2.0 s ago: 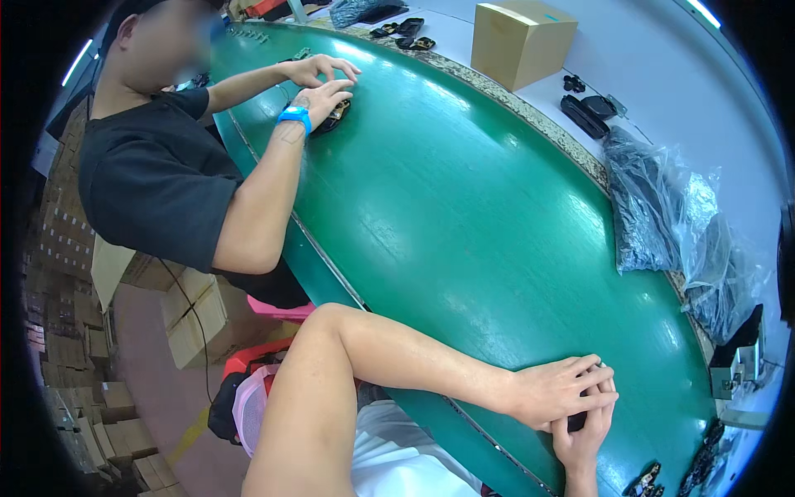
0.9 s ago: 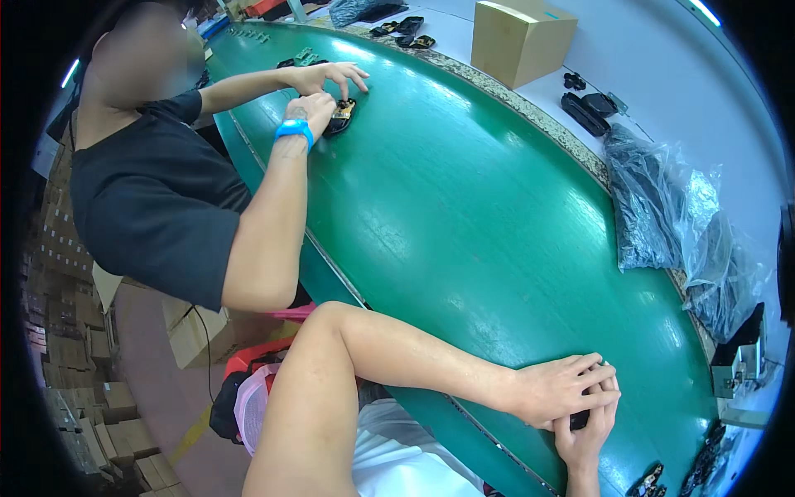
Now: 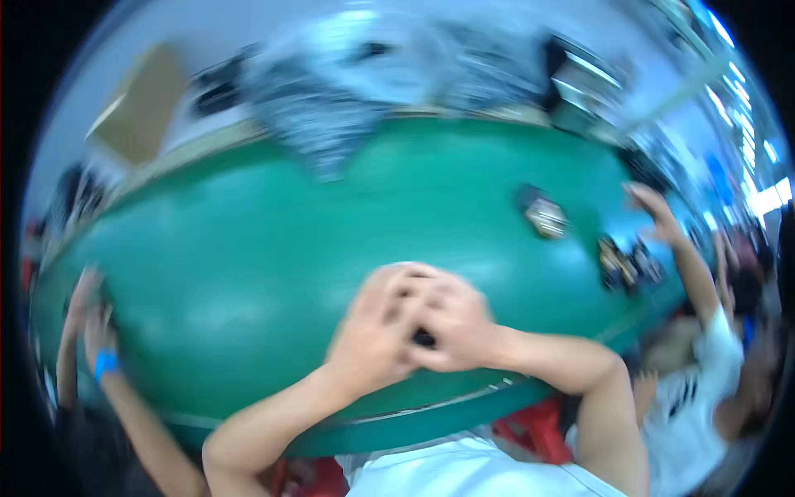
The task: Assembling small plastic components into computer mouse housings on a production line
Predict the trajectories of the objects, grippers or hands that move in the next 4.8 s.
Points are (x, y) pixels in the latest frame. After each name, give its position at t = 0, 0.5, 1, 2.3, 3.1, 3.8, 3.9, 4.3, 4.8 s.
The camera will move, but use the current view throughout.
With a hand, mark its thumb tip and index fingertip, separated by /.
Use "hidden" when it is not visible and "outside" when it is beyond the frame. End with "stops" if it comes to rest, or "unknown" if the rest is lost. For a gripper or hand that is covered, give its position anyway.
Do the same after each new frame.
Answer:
black mouse base with circuit board: (542, 211) (542, 211) (500, 215) (127, 256) stops
left hand: (415, 347)/(432, 287) (417, 348)/(425, 289) (433, 345)/(445, 283) (467, 339)/(455, 275) (428, 305)/(422, 256) (427, 311)/(424, 266) (428, 313)/(428, 267) (426, 322)/(428, 278) (402, 328)/(414, 271)
right hand: (402, 344)/(394, 301) (416, 343)/(412, 306) (480, 235)/(514, 182) (493, 343)/(486, 224) (438, 310)/(415, 250) (445, 309)/(424, 259) (446, 309)/(425, 260) (441, 314)/(424, 268) (412, 315)/(407, 261)

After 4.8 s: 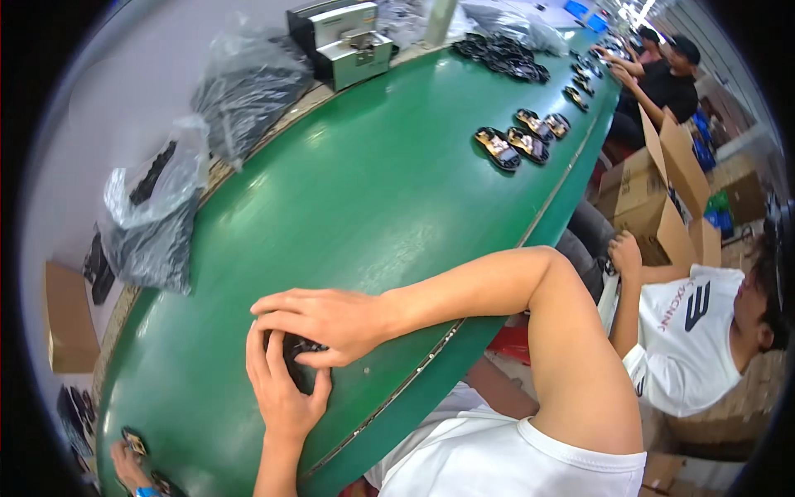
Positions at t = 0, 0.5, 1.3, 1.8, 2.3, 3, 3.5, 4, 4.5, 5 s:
left hand: (314, 368)/(275, 325) (317, 366)/(265, 326) (318, 367)/(286, 332) (353, 336)/(299, 301) (354, 324)/(302, 293) (357, 327)/(300, 295) (357, 339)/(303, 301) (322, 361)/(276, 323) (312, 368)/(258, 328) (319, 363)/(268, 324)
right hand: (303, 357)/(259, 324) (284, 379)/(244, 343) (294, 384)/(249, 355) unknown

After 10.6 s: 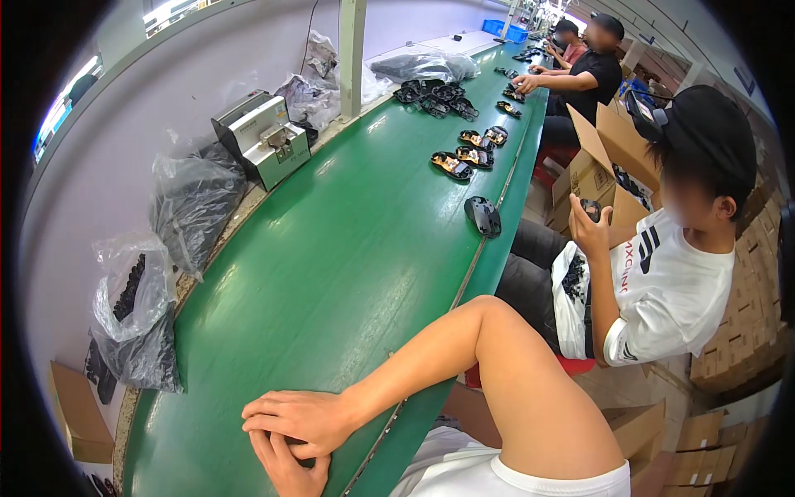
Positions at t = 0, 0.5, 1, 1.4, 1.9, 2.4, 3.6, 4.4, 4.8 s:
black mouse base with circuit board: hidden hidden hidden hidden hidden outside (233, 476) (248, 466) (247, 443)
right hand: (289, 448)/(252, 427) (289, 446)/(254, 425) (288, 445)/(254, 425) (290, 442)/(254, 423) (288, 438)/(255, 419) (303, 408)/(266, 394) (290, 389)/(272, 380) (285, 392)/(277, 385) (265, 392)/(257, 390)

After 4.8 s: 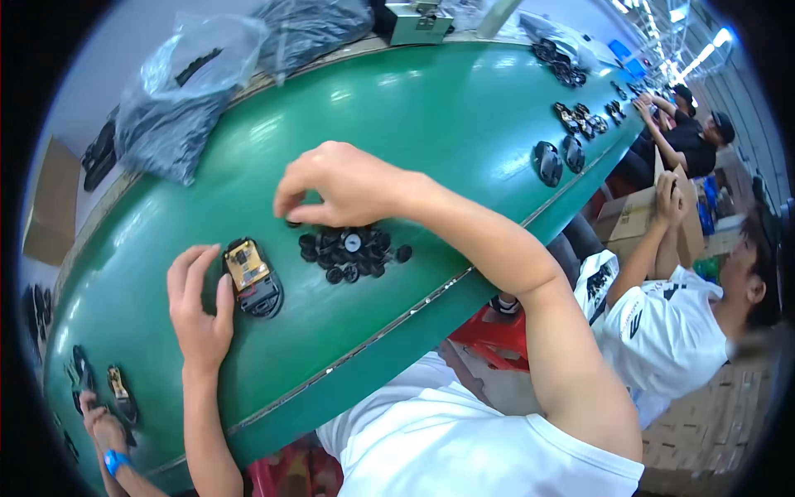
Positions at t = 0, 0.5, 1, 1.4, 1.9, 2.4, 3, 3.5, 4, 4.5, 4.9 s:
black mouse base with circuit board: (253, 277) (253, 277) (253, 277) (281, 270) (299, 261) (306, 254) (317, 265) (319, 268) (324, 268) stops
small black scroll wheel: (293, 220) (246, 300) (271, 265) (290, 240) (285, 201) (304, 191) (329, 193) (309, 236) (312, 231) stops
left hand: (222, 281)/(215, 250) (247, 312)/(231, 302) (267, 304)/(256, 287) (252, 290)/(243, 257) (265, 265)/(255, 239) (272, 268)/(262, 244) (282, 268)/(272, 247) (280, 266)/(273, 243) (279, 259)/(270, 243) (285, 257)/(275, 242) (287, 256)/(278, 244)
right hand: (294, 217)/(286, 211) (259, 296)/(248, 287) (277, 306)/(260, 279) (279, 261)/(260, 242) (276, 214)/(260, 197) (290, 208)/(277, 199) (290, 221)/(285, 200) (283, 257)/(281, 234) (284, 251)/(283, 231) (298, 248)/(293, 234) (305, 245)/(298, 236)

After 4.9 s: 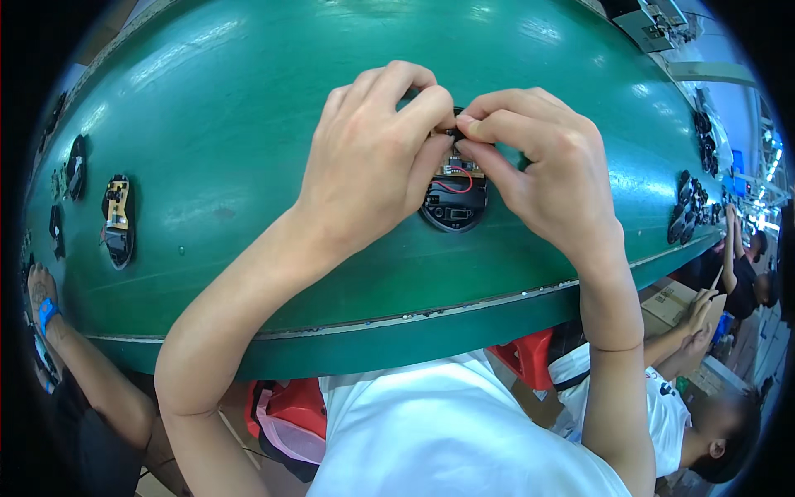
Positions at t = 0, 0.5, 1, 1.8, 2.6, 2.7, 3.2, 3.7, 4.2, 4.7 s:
black mouse base with circuit board: (453, 176) (451, 166) (464, 146) (471, 157) (506, 159) stops
black mouse base with circuit board: (118, 220) (118, 220) (118, 220) (118, 220) (197, 196) (261, 199) (343, 202) (351, 216) (357, 217) (362, 217)
small black scroll wheel: (456, 133) (452, 119) (463, 118) (480, 115) (513, 128) (513, 128) hidden hidden hidden hidden
small black scroll wheel: hidden hidden hidden hidden (638, 100) (629, 109) (365, 176) (332, 187) (340, 183) (344, 177)
left hand: (436, 142)/(441, 123) (442, 135)/(438, 122) (459, 120)/(460, 111) (466, 132)/(473, 101) (216, 220)/(195, 180) (269, 234)/(250, 188) (314, 195)/(305, 158) (322, 199)/(312, 173) (328, 196)/(318, 170) (327, 195)/(316, 181)
right hand: (473, 146)/(476, 131) (473, 134)/(471, 123) (462, 117)/(465, 112) (566, 108)/(559, 85) (632, 104)/(623, 100) (622, 114)/(608, 96) (380, 190)/(358, 153) (348, 195)/(327, 173) (358, 189)/(349, 171) (358, 184)/(354, 157)

